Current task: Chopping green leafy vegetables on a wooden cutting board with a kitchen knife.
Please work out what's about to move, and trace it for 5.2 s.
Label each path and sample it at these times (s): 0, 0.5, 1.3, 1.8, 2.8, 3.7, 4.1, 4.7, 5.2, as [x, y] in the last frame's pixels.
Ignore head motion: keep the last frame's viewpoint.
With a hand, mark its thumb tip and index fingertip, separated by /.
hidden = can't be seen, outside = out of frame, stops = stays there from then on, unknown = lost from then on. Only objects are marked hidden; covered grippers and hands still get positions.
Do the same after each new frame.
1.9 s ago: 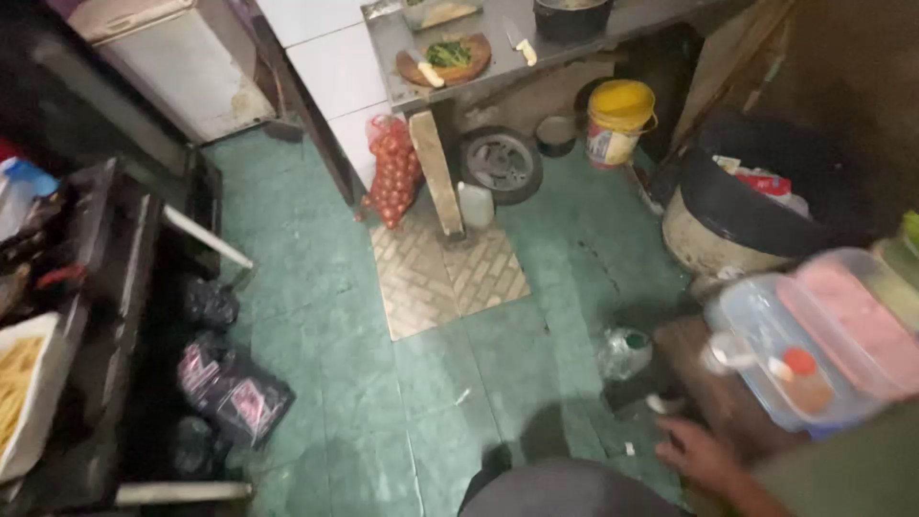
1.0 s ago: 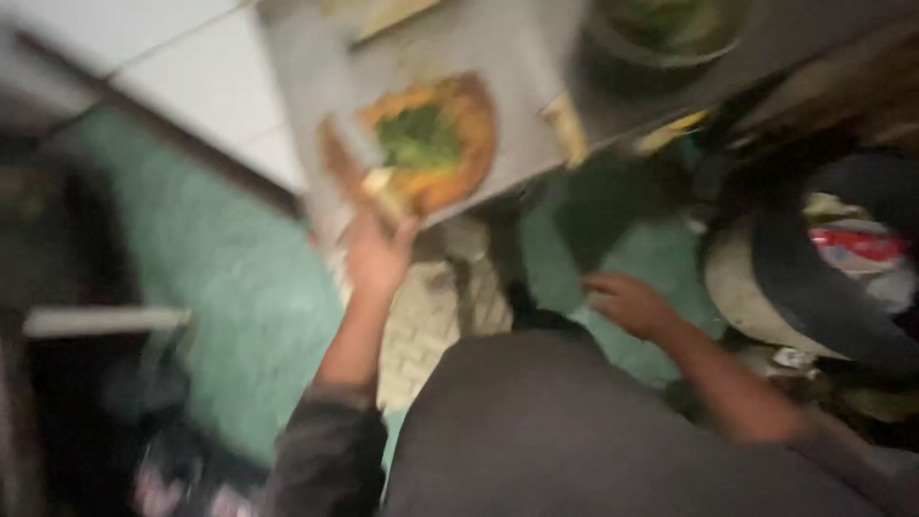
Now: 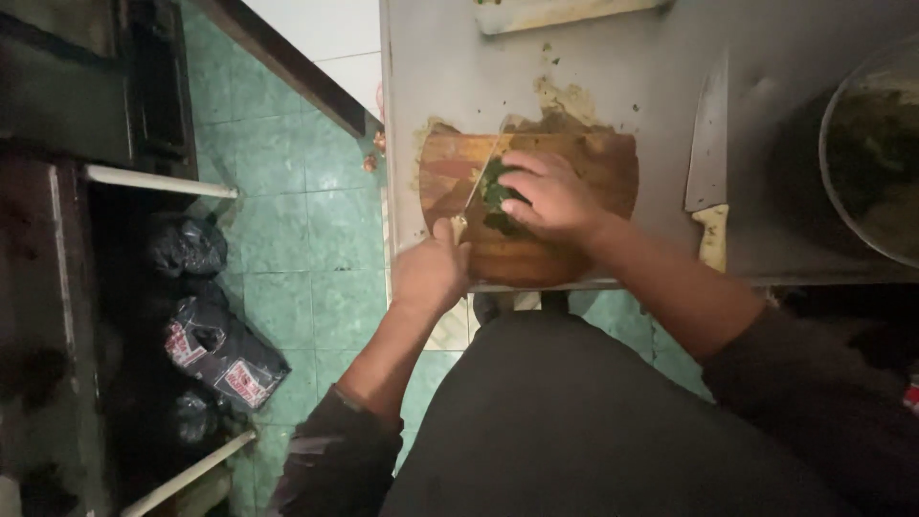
kitchen knife with cream handle: [471, 197] [497, 182] [461, 195] [483, 189] [502, 195] [511, 209] [515, 198] [496, 182] [497, 200]
left hand: [460, 250]/[444, 238] [466, 244]/[457, 234] [445, 240]/[435, 232] [460, 242]/[448, 234] [473, 247]/[464, 240] [485, 259]/[474, 249] [496, 254]/[486, 245] [487, 253]/[466, 247] [483, 258]/[462, 252]
right hand: [502, 214]/[503, 187] [509, 201]/[509, 191] [505, 208]/[509, 188] [518, 224]/[510, 193] [522, 226]/[516, 201] [529, 231]/[535, 209] [535, 224]/[537, 204] [542, 224]/[524, 176] [531, 224]/[533, 183]

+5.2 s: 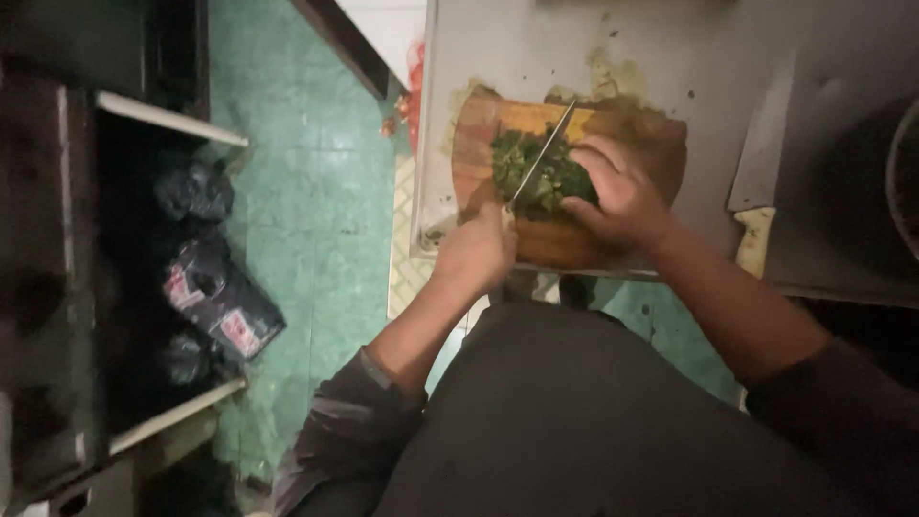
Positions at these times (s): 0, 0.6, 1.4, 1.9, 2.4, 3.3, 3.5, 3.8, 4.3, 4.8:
kitchen knife with cream handle: [531, 169] [556, 188] [567, 163] [561, 194] [573, 163] [574, 183] [581, 165] [560, 170] [564, 168] [578, 170]
left hand: [511, 227]/[489, 219] [525, 241]/[514, 224] [540, 228]/[524, 220] [538, 249]/[524, 241] [544, 228]/[532, 223] [551, 249]/[539, 240] [550, 232]/[530, 229] [549, 234]/[520, 227] [547, 238]/[522, 228] [547, 238]/[535, 227]
right hand: [566, 198]/[574, 155] [575, 200]/[584, 174] [570, 239]/[581, 159] [584, 216]/[578, 182] [594, 205]/[589, 178] [596, 205]/[598, 191] [590, 230]/[594, 186] [590, 212]/[588, 151] [581, 217]/[583, 169] [590, 207]/[589, 200]

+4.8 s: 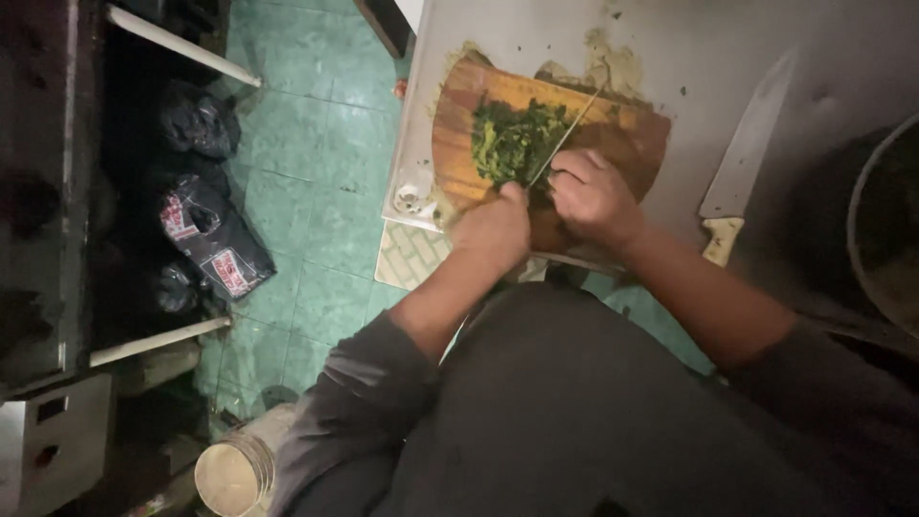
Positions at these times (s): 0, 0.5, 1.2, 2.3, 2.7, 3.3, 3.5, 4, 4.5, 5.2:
kitchen knife with cream handle: [553, 154] [547, 178] [563, 151] [573, 185] [572, 180] [572, 199] [585, 181] [608, 183] [582, 179] [529, 154]
bunch of green leafy vegetables: [521, 146] [525, 147] [526, 148] [541, 151] [526, 152] [526, 157] [535, 140] [537, 155] [529, 160] [538, 163]
left hand: [512, 216]/[504, 205] [517, 230]/[506, 219] [519, 208]/[509, 202] [529, 237]/[521, 222] [533, 235]/[525, 224] [535, 249]/[529, 237] [541, 240]/[536, 229] [549, 242]/[543, 228] [546, 237]/[528, 223] [475, 206]/[470, 190]
right hand: [557, 192]/[556, 184] [566, 195]/[567, 185] [569, 203]/[568, 179] [585, 206]/[591, 203] [583, 205]/[589, 202] [591, 215]/[592, 211] [604, 214]/[608, 211] [603, 221]/[602, 218] [599, 216]/[602, 209] [509, 174]/[564, 126]

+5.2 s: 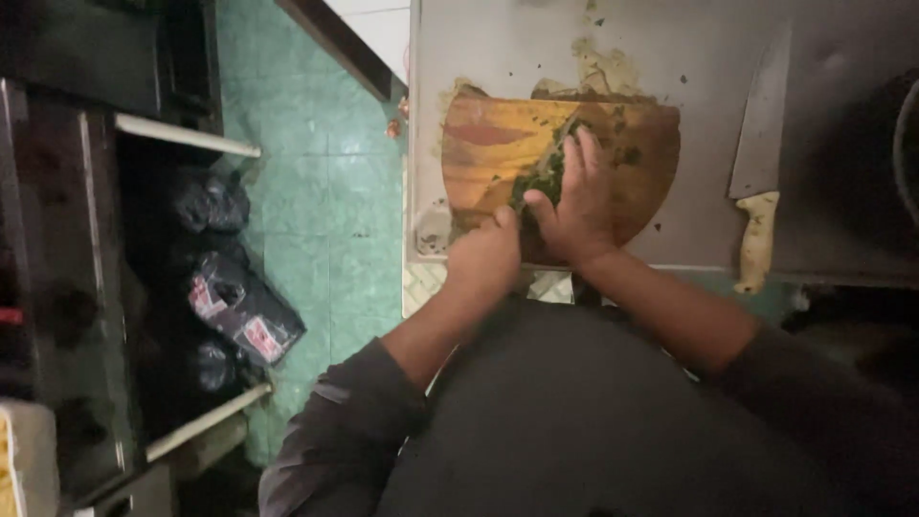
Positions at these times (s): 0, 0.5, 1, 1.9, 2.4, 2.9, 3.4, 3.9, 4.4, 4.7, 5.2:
kitchen knife with cream handle: [540, 172] [562, 229] [513, 211] [487, 169] [499, 162] [519, 150] [522, 183] [524, 170] [528, 170] [536, 164] [549, 158]
bunch of green leafy vegetables: [551, 180] [538, 196] [543, 180] [511, 185] [516, 182] [527, 182] [521, 185] [525, 182] [525, 175] stops
left hand: [497, 234]/[489, 219] [516, 267]/[508, 249] [454, 213]/[454, 200] [477, 223]/[462, 220] [481, 230]/[468, 218] [496, 223]/[483, 205] [509, 238]/[494, 224] [506, 229]/[489, 219] [510, 237]/[497, 227] [516, 235]/[503, 227] [522, 231]/[511, 220]
right hand: [526, 197]/[570, 138] [532, 184]/[536, 152] [601, 167]/[622, 130] [514, 189]/[512, 180] [525, 184]/[521, 169] [534, 189]/[532, 173] [544, 183]/[542, 176] [548, 204]/[543, 155] [559, 186]/[556, 175] [562, 187]/[560, 168] [564, 190]/[564, 172]

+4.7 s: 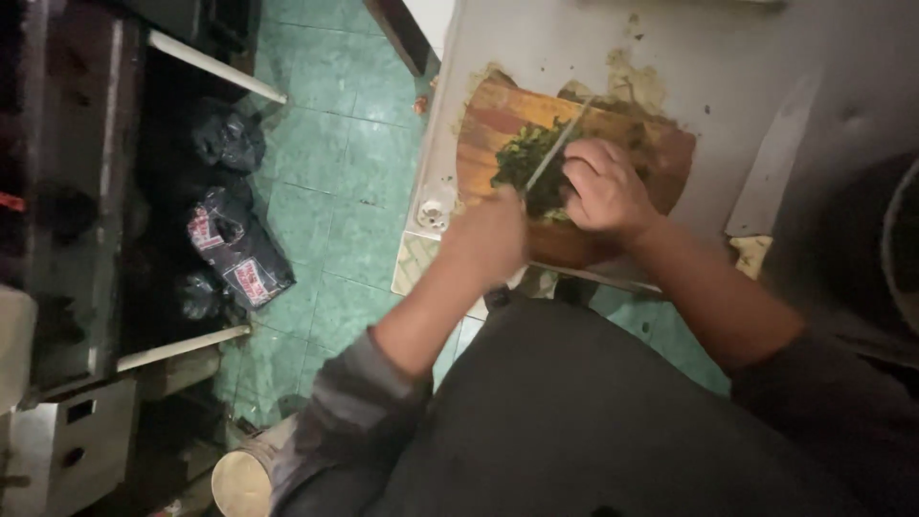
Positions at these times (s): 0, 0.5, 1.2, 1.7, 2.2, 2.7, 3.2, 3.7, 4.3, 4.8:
kitchen knife with cream handle: [546, 161] [560, 158] [520, 148] [568, 159] [556, 182] [567, 166] [579, 143] [571, 180] [584, 160] [577, 187]
left hand: [513, 226]/[503, 216] [520, 223]/[511, 211] [510, 233]/[490, 213] [532, 224]/[519, 212] [533, 228]/[521, 223] [525, 234]/[518, 217] [531, 220]/[518, 211] [532, 238]/[516, 227] [534, 223]/[525, 215] [540, 249]/[531, 231]
right hand: [566, 188]/[568, 170] [568, 192]/[572, 174] [573, 177]/[571, 142] [577, 187]/[576, 170] [577, 190]/[577, 173] [585, 187]/[586, 170] [575, 217]/[595, 155] [583, 206]/[590, 171] [588, 209]/[591, 182] [594, 211]/[598, 192]

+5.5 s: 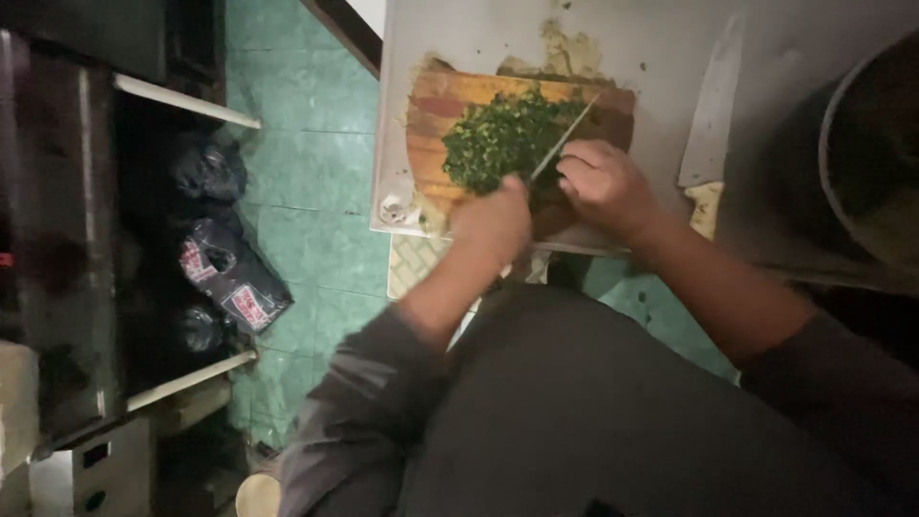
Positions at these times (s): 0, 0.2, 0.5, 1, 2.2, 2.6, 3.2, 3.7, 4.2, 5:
kitchen knife with cream handle: [551, 154] [557, 165] [548, 182] [566, 177] [516, 136] [513, 116] [477, 78] [511, 126] [505, 134] [500, 129]
bunch of green leafy vegetables: [504, 142] [506, 140] [502, 150] [514, 142] [518, 139] [520, 146] [515, 144] [511, 158] [522, 154] [522, 146]
left hand: [513, 216]/[504, 204] [524, 218]/[514, 214] [521, 229]/[512, 219] [521, 231]/[513, 221] [460, 185]/[463, 155] [438, 163]/[443, 136] [414, 108]/[425, 78] [441, 132]/[462, 113] [447, 187]/[451, 156] [454, 193]/[448, 154]
right hand: [561, 185]/[563, 172] [566, 193]/[568, 184] [571, 187]/[573, 185] [585, 192]/[585, 187] [572, 199]/[585, 183] [542, 168]/[608, 145] [529, 167]/[600, 148] [541, 174]/[612, 149] [566, 155]/[622, 115] [576, 147]/[616, 108]

